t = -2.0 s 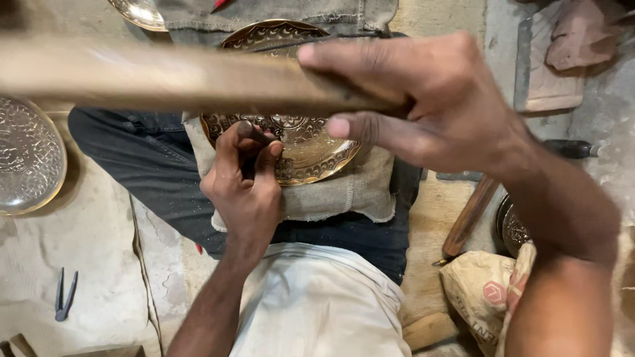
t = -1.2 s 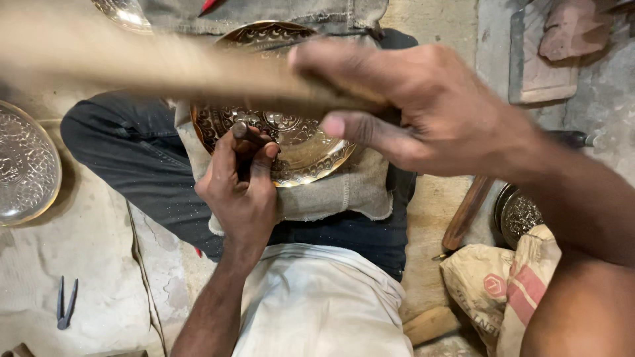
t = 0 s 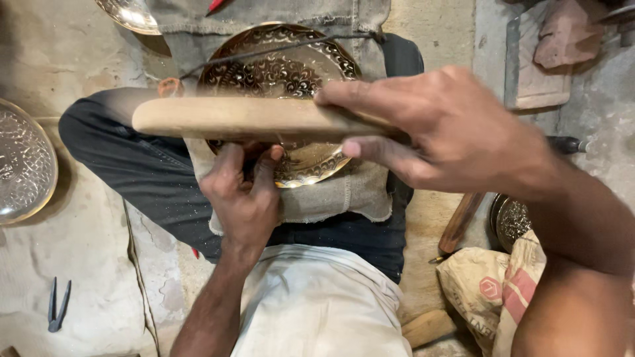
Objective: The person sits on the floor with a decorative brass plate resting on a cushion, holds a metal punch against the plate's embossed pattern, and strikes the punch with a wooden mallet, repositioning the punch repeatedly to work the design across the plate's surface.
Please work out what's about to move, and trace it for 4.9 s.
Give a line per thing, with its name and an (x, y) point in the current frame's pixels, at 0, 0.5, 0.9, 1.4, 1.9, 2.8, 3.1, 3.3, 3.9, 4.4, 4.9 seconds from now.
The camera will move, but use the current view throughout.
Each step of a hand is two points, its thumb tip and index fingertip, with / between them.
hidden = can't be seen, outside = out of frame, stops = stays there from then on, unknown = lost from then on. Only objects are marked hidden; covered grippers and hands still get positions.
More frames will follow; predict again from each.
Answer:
wooden mallet stick: (273, 118) (277, 119) (218, 61) (380, 82) (441, 177) (395, 168) (401, 168) (403, 169) (404, 168) (411, 165) (382, 101)
metal punch: (255, 150) (256, 151) (258, 137) (284, 126) (334, 152) (324, 140) (324, 138) (325, 138) (326, 139) (325, 139) (310, 133)
left hand: (270, 147)/(259, 138) (271, 149)/(265, 141) (277, 146)/(263, 133) (295, 142)/(296, 114) (313, 156)/(342, 140) (312, 150)/(334, 126) (307, 149)/(325, 130) (302, 150)/(329, 126) (302, 148)/(330, 124) (304, 148)/(330, 127) (308, 151)/(315, 120)
right hand: (349, 138)/(327, 88) (348, 146)/(326, 95) (349, 124)/(330, 81) (430, 164)/(440, 104) (408, 232)/(419, 205) (380, 232)/(380, 219) (379, 224)/(388, 212) (375, 219)/(388, 207) (381, 227)/(384, 221) (398, 216)/(398, 201) (398, 197)/(417, 156)

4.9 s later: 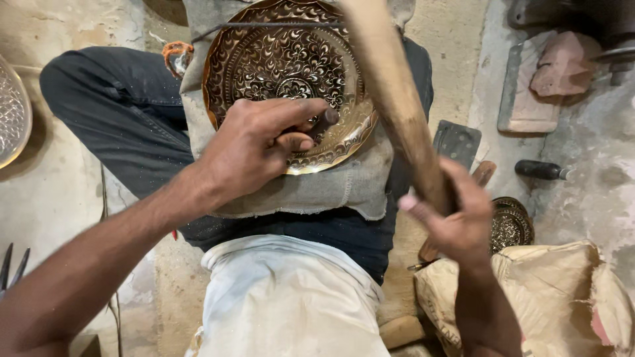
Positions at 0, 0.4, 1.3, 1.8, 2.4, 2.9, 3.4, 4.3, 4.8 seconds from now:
wooden mallet stick: (399, 99) (427, 96) (391, 63) (332, 89) (341, 89) (339, 89) (366, 53) (333, 68) (372, 54)
metal punch: (321, 121) (325, 129) (303, 114) (300, 116) (303, 113) (302, 115) (299, 110) stops
left hand: (316, 141)/(330, 108) (305, 140)/(332, 114) (287, 133)/(300, 97) (291, 131)/(302, 100) (290, 127)/(303, 98) (293, 135)/(300, 98) (295, 130)/(295, 97) (291, 126)/(295, 99) (292, 126)/(297, 92)
right hand: (400, 204)/(426, 163) (433, 171)/(456, 118) (416, 139)/(423, 80) (405, 156)/(394, 114) (413, 156)/(410, 118) (415, 158)/(415, 114) (416, 136)/(424, 80) (402, 132)/(401, 79) (423, 117)/(429, 58)

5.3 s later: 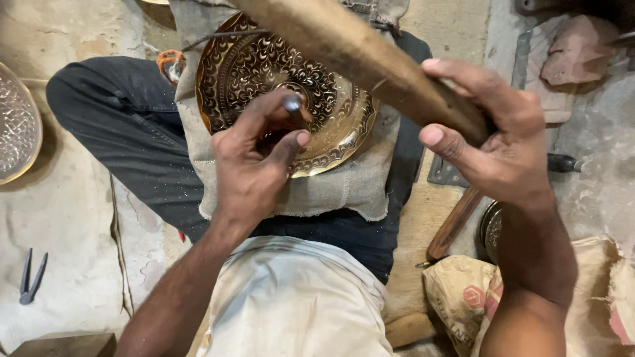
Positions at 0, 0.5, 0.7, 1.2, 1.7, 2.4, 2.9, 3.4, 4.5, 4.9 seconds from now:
wooden mallet stick: (362, 58) (327, 81) (334, 86) (343, 62) (320, 84) (322, 80) (315, 77) (325, 75) (299, 69) (304, 41)
metal punch: (295, 111) (298, 115) (303, 117) (288, 110) (282, 122) (281, 121) (279, 114) (285, 112) (289, 115) (292, 114)
left hand: (308, 133)/(297, 95) (303, 130)/(300, 90) (304, 130)/(311, 102) (293, 129)/(290, 94) (288, 127)/(298, 102) (286, 129)/(296, 96) (293, 126)/(294, 108) (288, 127)/(294, 105) (293, 129)/(299, 111) (300, 130)/(303, 109)
right hand: (423, 137)/(440, 71) (405, 136)/(398, 87) (419, 144)/(408, 93) (420, 132)/(436, 69) (413, 130)/(396, 80) (398, 137)/(387, 63) (419, 142)/(416, 73) (418, 130)/(418, 68) (415, 132)/(389, 77) (406, 124)/(411, 36)

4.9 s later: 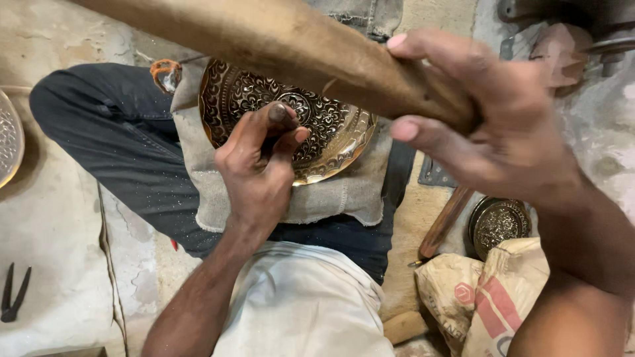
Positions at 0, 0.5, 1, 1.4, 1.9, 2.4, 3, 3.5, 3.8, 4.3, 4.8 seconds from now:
wooden mallet stick: (293, 48) (309, 54) (313, 98) (292, 53) (458, 115) (424, 182) (395, 146) (473, 178) (395, 155) (456, 186) (426, 157)
metal punch: (281, 117) (284, 116) (283, 127) (289, 110) (352, 118) (354, 130) (345, 115) (349, 119) (345, 123) (344, 127) (335, 122)
left hand: (289, 132)/(292, 112) (289, 133)/(294, 114) (291, 132)/(294, 108) (294, 130)/(299, 106) (325, 121)/(370, 101) (328, 141)/(344, 120) (326, 126)/(353, 99) (327, 129)/(359, 104) (324, 134)/(362, 107) (325, 141)/(358, 114) (314, 130)/(344, 110)
right hand: (391, 126)/(394, 43) (397, 131)/(394, 67) (409, 147)/(397, 88) (397, 129)/(395, 72) (421, 199)/(418, 183) (380, 229)/(382, 218) (391, 224)/(396, 209) (394, 233)/(395, 211) (376, 231)/(382, 211) (384, 237)/(391, 214) (391, 237)/(397, 215)

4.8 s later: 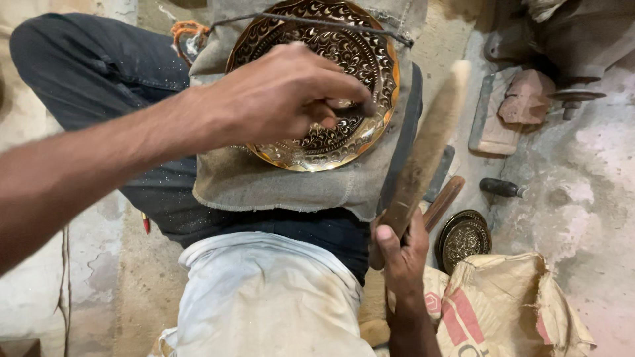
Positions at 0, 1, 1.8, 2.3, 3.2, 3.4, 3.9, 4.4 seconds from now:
wooden mallet stick: (424, 159) (481, 149) (480, 176) (410, 164) (424, 187) (457, 206) (391, 171) (451, 209)
metal punch: (354, 110) (349, 112) (355, 119) (358, 124) (355, 145) stops
left hand: (332, 116)/(365, 99) (325, 117)/(359, 94) (336, 131)/(362, 105) (334, 130)/(366, 111) (333, 147)/(371, 134) stops
right hand: (385, 230)/(389, 212) (392, 215)/(396, 199) (389, 225)/(390, 205) (382, 230)/(380, 211) (376, 246)/(374, 229) (381, 251)/(376, 230) (369, 242)/(367, 226) (380, 251)/(374, 230)

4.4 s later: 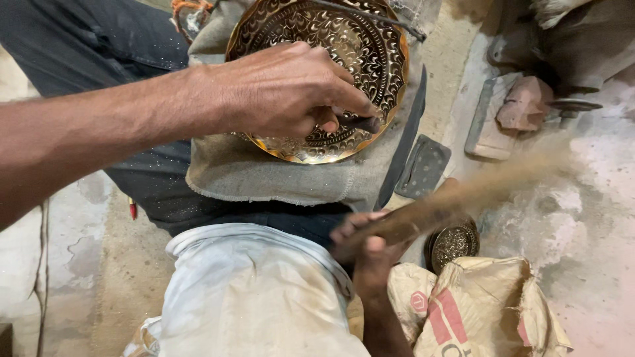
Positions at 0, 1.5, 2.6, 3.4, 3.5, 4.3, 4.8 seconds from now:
wooden mallet stick: (451, 198) (419, 87) (354, 80) (399, 84) (360, 87) (475, 34) (460, 139)
metal punch: (359, 123) (322, 95) (321, 100) (325, 99) (320, 99) (330, 89) (361, 125)
left hand: (333, 127)/(374, 113) (303, 110)/(320, 88) (302, 114)/(325, 85) (302, 112)/(326, 90) (298, 110)/(325, 87) (315, 114)/(345, 75) (336, 125)/(387, 108)
right hand: (377, 239)/(370, 219) (423, 147)/(451, 97) (408, 157)/(428, 116) (419, 163)/(435, 120) (413, 163)/(423, 124) (401, 82)/(444, 52) (406, 153)/(420, 158)

